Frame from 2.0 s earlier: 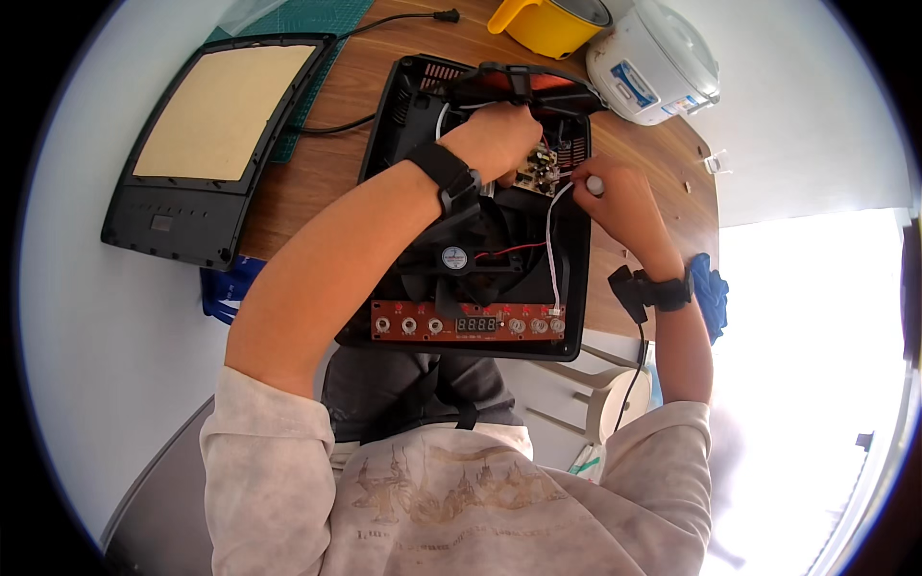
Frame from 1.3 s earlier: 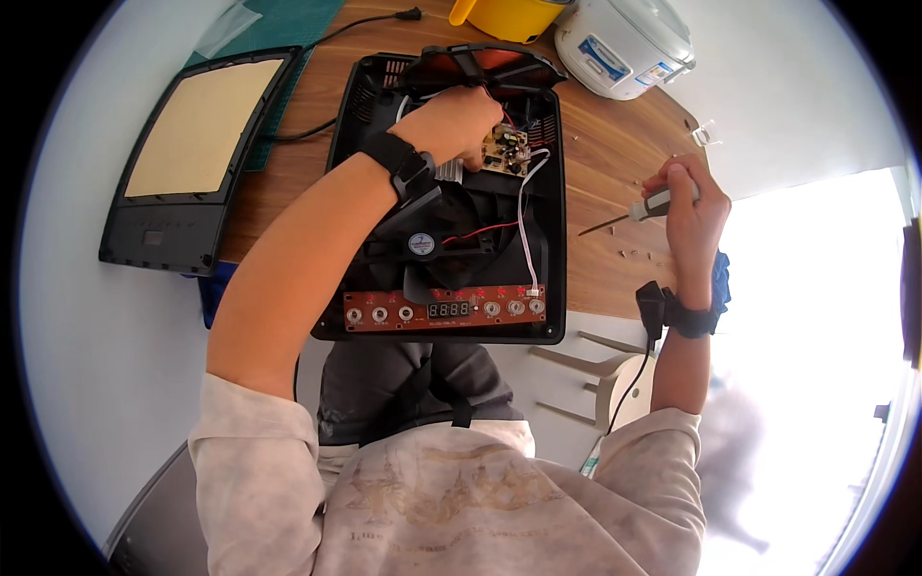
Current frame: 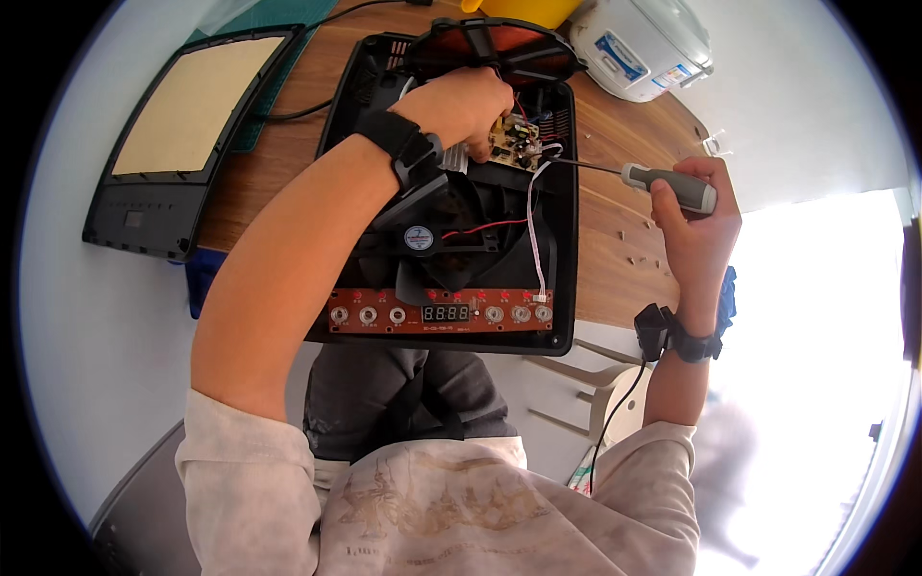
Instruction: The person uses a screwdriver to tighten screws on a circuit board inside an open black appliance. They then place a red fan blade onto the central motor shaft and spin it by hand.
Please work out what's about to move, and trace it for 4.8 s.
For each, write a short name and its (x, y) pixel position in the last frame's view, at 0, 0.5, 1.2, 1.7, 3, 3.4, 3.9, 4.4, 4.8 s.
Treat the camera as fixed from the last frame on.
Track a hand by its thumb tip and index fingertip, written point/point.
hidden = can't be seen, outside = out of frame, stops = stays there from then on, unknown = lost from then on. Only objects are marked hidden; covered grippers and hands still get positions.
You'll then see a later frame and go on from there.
gray and white screwdriver: (641, 179) (627, 179) (626, 180) (621, 178) (591, 105) (601, 118) (606, 128) stops
left hand: (472, 157)/(494, 117) (470, 156)/(493, 117) (470, 157)/(490, 115) (467, 158)/(490, 116) (471, 154)/(494, 119) (471, 154)/(491, 119) (476, 156)/(487, 124) (520, 163)/(529, 151) (534, 141)/(537, 131)
right hand: (653, 179)/(671, 172) (639, 178)/(658, 178) (638, 181)/(656, 175) (638, 177)/(657, 171) (605, 78)/(606, 50) (621, 93)/(615, 50) (614, 121)/(631, 93) (605, 125)/(626, 94) (609, 127)/(627, 97)

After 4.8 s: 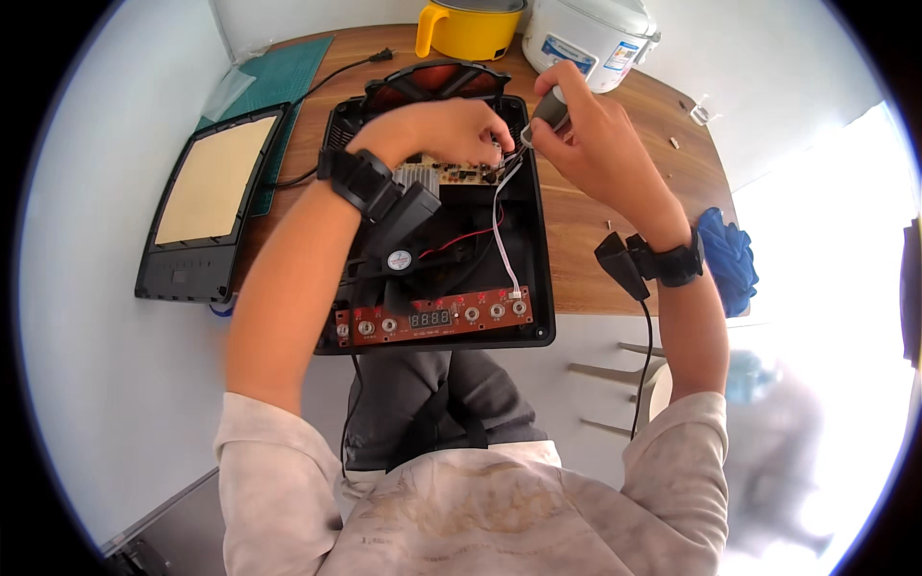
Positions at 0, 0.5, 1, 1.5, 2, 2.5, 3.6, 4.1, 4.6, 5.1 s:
gray and white screwdriver: (536, 127) (526, 125) (517, 126) (513, 121) (511, 124) (526, 130) (536, 132) (541, 137) (562, 137) (563, 137)
left hand: (495, 159)/(501, 149) (497, 184)/(502, 174) (507, 179)/(505, 175) (507, 178)/(506, 172) (507, 181)/(509, 175) (507, 179)/(513, 172) (509, 173)/(518, 168) stops
right hand: (540, 126)/(544, 94) (531, 116)/(526, 86) (507, 122)/(520, 88) (507, 93)/(519, 79) (512, 102)/(504, 85) (557, 109)/(526, 85) (585, 116)/(542, 90) (594, 122)/(551, 95) (622, 127)/(585, 105) (621, 125)/(589, 105)

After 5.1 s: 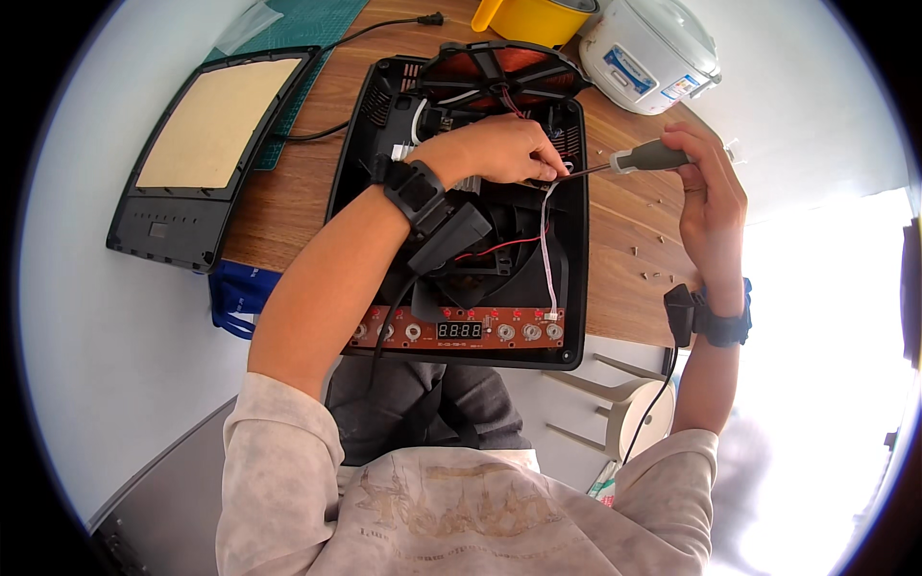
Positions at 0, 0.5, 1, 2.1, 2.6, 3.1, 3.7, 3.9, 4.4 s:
gray and white screwdriver: (628, 160) (621, 159) (608, 161) (607, 167) (617, 170) (621, 179) (627, 175) stops
left hand: (554, 178)/(562, 173) (553, 180)/(561, 174) (544, 174)/(556, 175) (550, 168)/(548, 173) (551, 168)/(556, 171) (537, 165)/(541, 166) (524, 173)/(530, 161) (524, 180)/(547, 163) (521, 190)/(549, 176)
right hand: (686, 164)/(667, 138) (690, 171)/(660, 137) (676, 181)/(634, 141) (672, 192)/(628, 152) (683, 193)/(646, 155) (684, 214)/(653, 166) (692, 199)/(663, 159) (700, 192)/(673, 156) (698, 190)/(671, 156)

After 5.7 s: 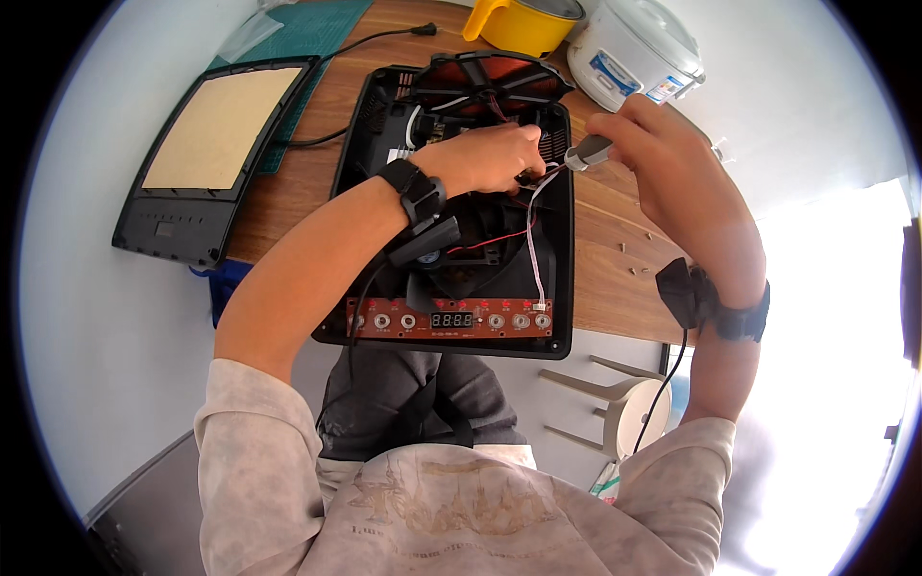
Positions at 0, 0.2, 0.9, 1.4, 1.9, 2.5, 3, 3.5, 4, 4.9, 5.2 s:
gray and white screwdriver: (581, 156) (582, 154) (581, 146) (587, 154) (576, 145) (566, 129) (596, 148) (591, 142) (597, 149) (575, 140) (572, 139)
left hand: (511, 191)/(536, 179) (511, 190)/(537, 178) (514, 189)/(539, 178) (512, 191)/(539, 178) (510, 189)/(536, 177) (513, 191)/(541, 181) (518, 190)/(536, 181) (536, 184)/(527, 183) stops
right hand: (628, 158)/(603, 128) (609, 138)/(609, 119) (577, 138)/(600, 116) (601, 163)/(605, 129) (598, 148)/(586, 122) (551, 114)/(574, 91) (588, 109)/(634, 134) (597, 126)/(605, 106) (594, 114)/(627, 128) (576, 125)/(578, 105) (544, 119)/(590, 105)

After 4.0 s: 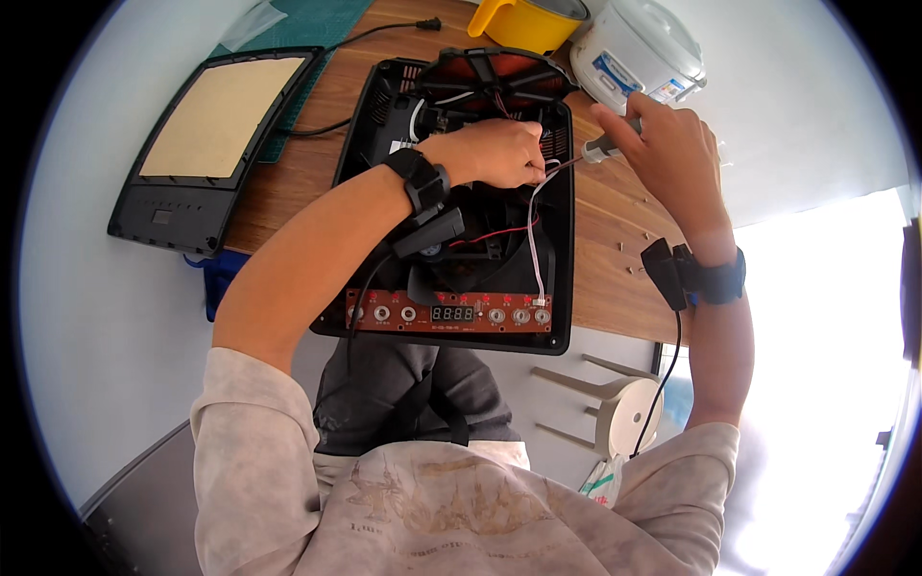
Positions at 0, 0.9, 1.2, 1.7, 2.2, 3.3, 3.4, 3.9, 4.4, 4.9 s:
gray and white screwdriver: (599, 148) (580, 138) (576, 137) (567, 132) (565, 135) (562, 137) (563, 137) (573, 138) stops
left hand: (537, 180)/(534, 178) (537, 181)/(530, 179) (536, 182)/(529, 179) (538, 183)/(530, 180) (519, 175)/(532, 176) (531, 177)/(526, 177) stops
right hand: (598, 114)/(630, 128) (581, 124)/(584, 104) (549, 116)/(594, 105) (565, 110)/(572, 96) (563, 118)/(578, 94) (583, 127)/(567, 94) (582, 130)/(566, 96) (579, 119)/(588, 101) (568, 101)/(613, 117) (592, 107)/(595, 95)

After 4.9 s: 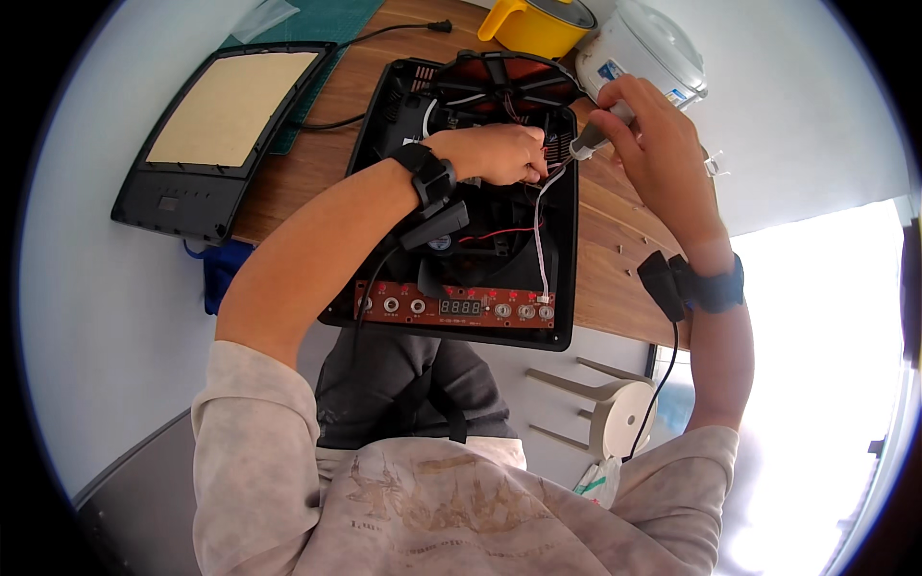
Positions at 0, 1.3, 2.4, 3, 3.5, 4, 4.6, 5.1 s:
gray and white screwdriver: (586, 143) (592, 143) (588, 151) (602, 151) (601, 167) (596, 152) (595, 149) (695, 206)
left hand: (535, 181)/(542, 179) (523, 178)/(543, 178) (521, 172)/(545, 181) (517, 170)/(542, 180) (518, 173)/(539, 180) (515, 175)/(540, 179) (513, 175)/(540, 181) (470, 154)/(496, 148)
right hand: (599, 114)/(603, 103) (602, 108)/(618, 107) (583, 120)/(622, 130) (607, 130)/(618, 130) (618, 166)/(616, 140) (603, 159)/(611, 132) (581, 127)/(605, 135) (708, 219)/(707, 219)

